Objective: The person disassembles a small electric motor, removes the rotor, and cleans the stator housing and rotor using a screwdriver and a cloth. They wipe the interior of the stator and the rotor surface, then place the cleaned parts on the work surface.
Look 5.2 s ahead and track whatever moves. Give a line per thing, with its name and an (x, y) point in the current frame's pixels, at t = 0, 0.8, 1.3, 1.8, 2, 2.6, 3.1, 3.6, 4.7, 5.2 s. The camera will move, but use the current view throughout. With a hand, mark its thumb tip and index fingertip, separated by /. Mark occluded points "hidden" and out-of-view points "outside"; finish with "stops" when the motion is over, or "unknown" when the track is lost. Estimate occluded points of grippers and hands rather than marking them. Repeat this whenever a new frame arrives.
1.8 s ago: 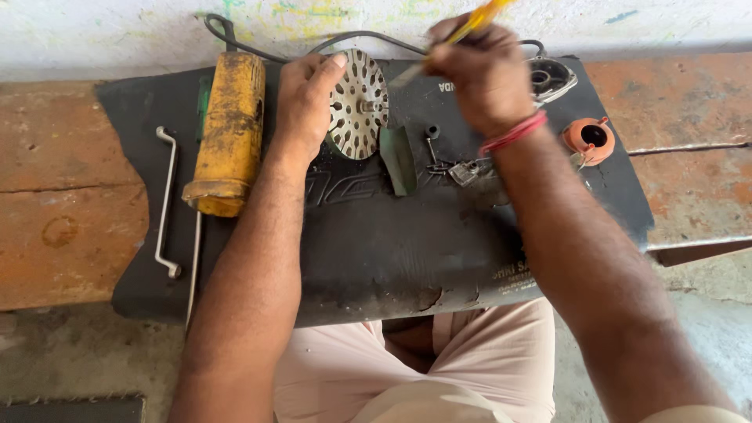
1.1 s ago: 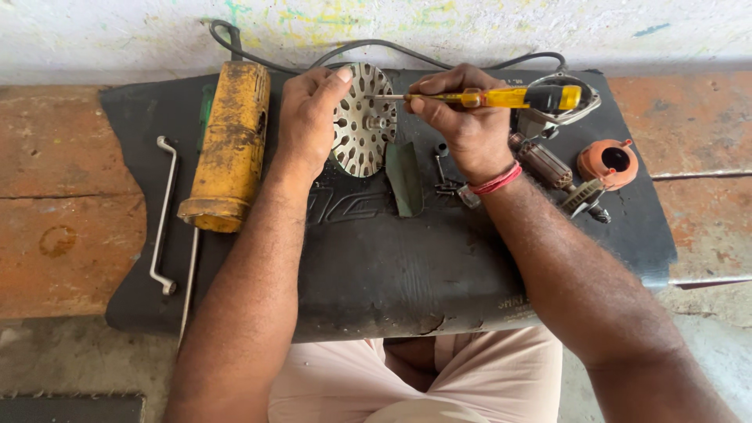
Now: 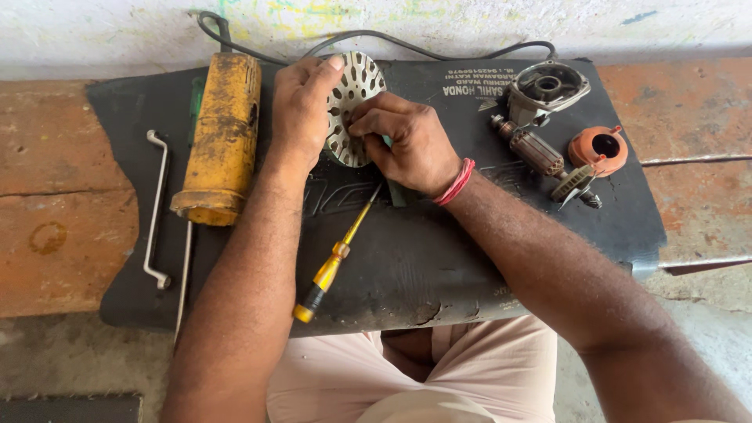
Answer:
perforated metal stator disc with shaft: (350, 108) (361, 112) (360, 111) (361, 111) (369, 110) (386, 107) (387, 103) (390, 102) (364, 111) (366, 113)
yellow and black screwdriver: (338, 253) (456, 135) (470, 88) (469, 91) (461, 85) (471, 74) (474, 67) (477, 58) (523, 82) (474, 110)
left hand: (336, 60)/(331, 95) (341, 64)/(340, 92) (342, 64)/(334, 95) (345, 72)/(336, 48) (365, 94)/(363, 54) (388, 91)/(371, 71) (389, 89)/(372, 70) (384, 86)/(369, 71) (348, 68)/(349, 65) (344, 53)/(349, 80)
right hand: (370, 143)/(362, 134) (397, 151)/(404, 141) (413, 88)/(417, 81) (406, 84)/(418, 86) (401, 83)/(413, 85) (483, 60)/(490, 14) (511, 31)/outside (515, 36)/outside (460, 63)/(456, 61) (418, 101)/(425, 92)

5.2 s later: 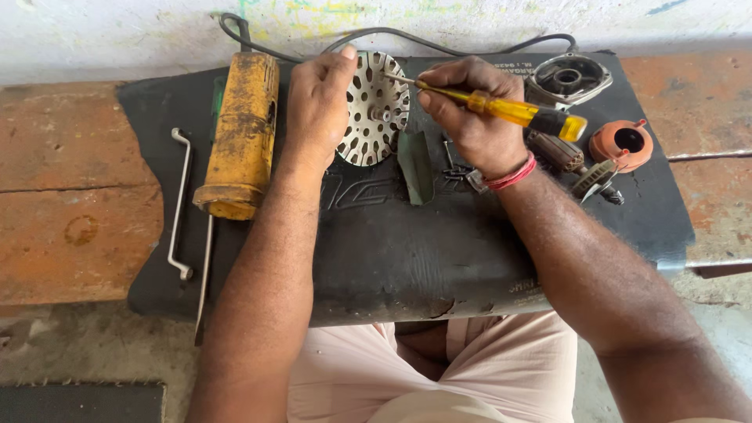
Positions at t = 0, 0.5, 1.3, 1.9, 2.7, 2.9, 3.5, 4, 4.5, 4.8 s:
perforated metal stator disc with shaft: (374, 109) (372, 108) (372, 106) (370, 108) (373, 108) (369, 108) (369, 105) (365, 104) (361, 101) (362, 91)
yellow and black screwdriver: (482, 103) (474, 103) (479, 98) (487, 81) (514, 88) (537, 49) (447, 115) stops
green sandpaper strip: (416, 167) (416, 167) (416, 167) (416, 167) (416, 167) (416, 167) (416, 167) (401, 134) (379, 94) (367, 121)
left hand: (351, 49)/(357, 76) (346, 48)/(354, 86) (347, 47)/(358, 73) (348, 48)/(349, 75) (348, 47)/(352, 76) (353, 59)/(363, 65) (348, 57)/(367, 65) (344, 55)/(361, 67) (340, 47)/(348, 40) (344, 39)/(350, 39)
right hand: (425, 95)/(432, 86) (420, 94)/(426, 84) (422, 93)/(429, 96) (433, 77)/(440, 81) (456, 65)/(461, 76) (497, 51)/(489, 62) (411, 105)/(432, 98) (408, 145)/(416, 140) (386, 136)/(387, 97) (359, 165)/(370, 104)

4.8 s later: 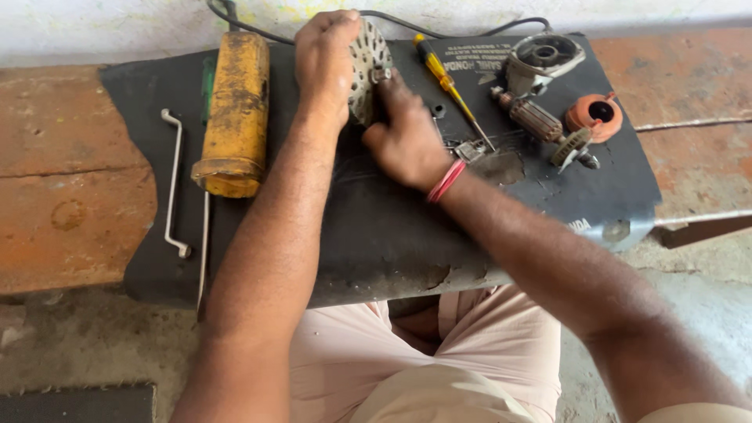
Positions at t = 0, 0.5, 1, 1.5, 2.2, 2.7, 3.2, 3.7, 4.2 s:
green sandpaper strip: (381, 94) (368, 112) (390, 79) (379, 96) (395, 75) (383, 97) (379, 110) (394, 89) (397, 93)
right hand: (368, 141)/(377, 84) (338, 174)/(379, 99) (346, 154)/(394, 85) (342, 174)/(386, 94) (341, 154)/(396, 76) (337, 174)/(387, 93) (342, 180)/(386, 101) (349, 170)/(392, 104) (350, 168)/(391, 101)

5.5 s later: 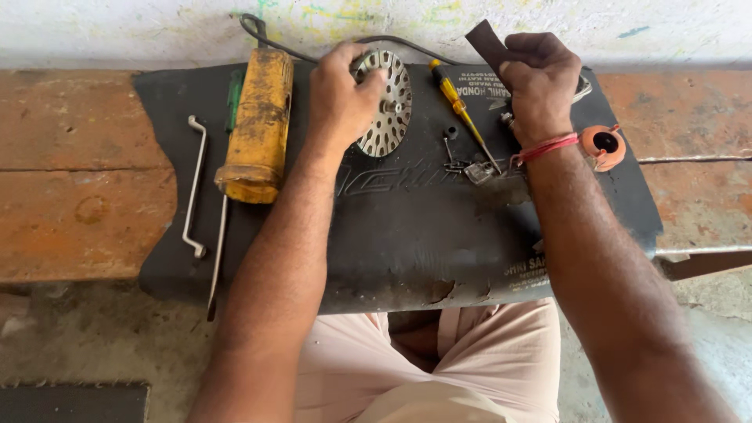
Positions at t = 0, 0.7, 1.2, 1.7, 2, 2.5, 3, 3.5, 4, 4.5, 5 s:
perforated metal stator disc with shaft: (385, 105) (405, 90) (400, 91) (377, 85) (408, 100) (406, 101) (403, 100) (407, 102) (434, 103) (419, 139) (419, 139)
green sandpaper strip: (490, 48) (462, 68) (471, 76) (500, 61) (480, 96) (453, 105) (429, 113) hidden hidden hidden hidden
left hand: (386, 72)/(374, 53) (439, 115)/(379, 44) (422, 130)/(370, 35) (387, 90)/(352, 25) (424, 116)/(399, 37) (416, 119)/(405, 41) (409, 121)/(404, 43) (413, 117)/(402, 47) (424, 86)/(412, 60) (432, 114)/(439, 82) (438, 119)/(438, 80)
right hand: (507, 63)/(508, 39) (472, 88)/(473, 73) (473, 97)/(486, 60) (498, 81)/(511, 60) (464, 96)/(475, 73) (429, 120)/(424, 92) (445, 131)/(430, 116) (422, 126)/(423, 108) (430, 122)/(433, 104) (426, 171)/(413, 160) (425, 167)/(408, 158)

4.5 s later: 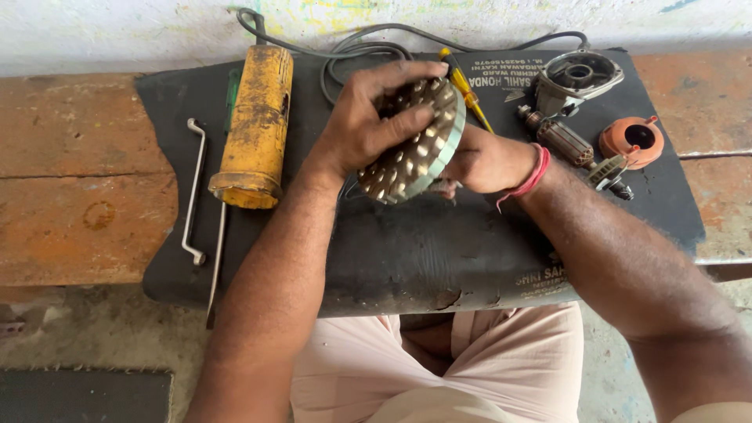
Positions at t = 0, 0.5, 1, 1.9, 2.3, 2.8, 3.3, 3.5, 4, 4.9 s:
perforated metal stator disc with shaft: (414, 141) (413, 141) (417, 121) (434, 91) (429, 102) (434, 101) (434, 101) (455, 76) (427, 102) (416, 95)
left hand: (422, 116)/(435, 74) (426, 124)/(433, 72) (411, 104)/(414, 50) (414, 89)/(389, 79) (429, 92)/(408, 59) (429, 90)/(407, 49) (424, 86)/(405, 56) (421, 83)/(399, 40) (424, 90)/(403, 36) (398, 62)/(393, 67)
right hand: (425, 174)/(411, 161) (424, 169)/(406, 159) (420, 148)/(403, 130) (437, 125)/(425, 110) (428, 136)/(410, 124) (430, 132)/(416, 118) (439, 130)/(422, 112) (455, 117)/(431, 98) (427, 131)/(413, 117) (483, 57)/(473, 56)

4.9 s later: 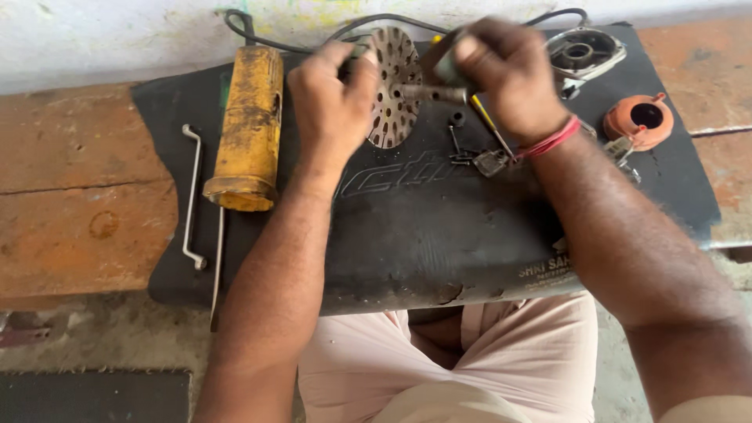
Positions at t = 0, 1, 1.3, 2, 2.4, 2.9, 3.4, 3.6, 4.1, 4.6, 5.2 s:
perforated metal stator disc with shaft: (392, 89) (376, 106) (375, 102) (366, 96) (366, 100) (368, 96) (367, 98) (366, 98) (364, 121) (350, 105) (359, 88)
green sandpaper strip: (444, 61) (427, 100) (440, 98) (397, 115) (388, 117) hidden hidden hidden (366, 60) (325, 68) (320, 67)
left hand: (370, 57)/(367, 61) (350, 54)/(333, 70) (346, 47)/(341, 73) (334, 40)/(329, 64) (329, 38)/(325, 58) (337, 44)/(330, 65) (338, 43)/(329, 62) (335, 37)/(324, 50) (371, 50)/(359, 30) (319, 60)/(319, 56) (343, 99)/(316, 34)
right hand: (457, 44)/(447, 44) (431, 71)/(428, 55) (436, 63)/(429, 55) (390, 94)/(405, 89) (376, 98)/(386, 95) (375, 97)/(387, 83) (391, 70)/(391, 60) (377, 32)/(391, 28) (361, 19)/(371, 27) (327, 140)/(327, 40) (349, 86)/(355, 43)

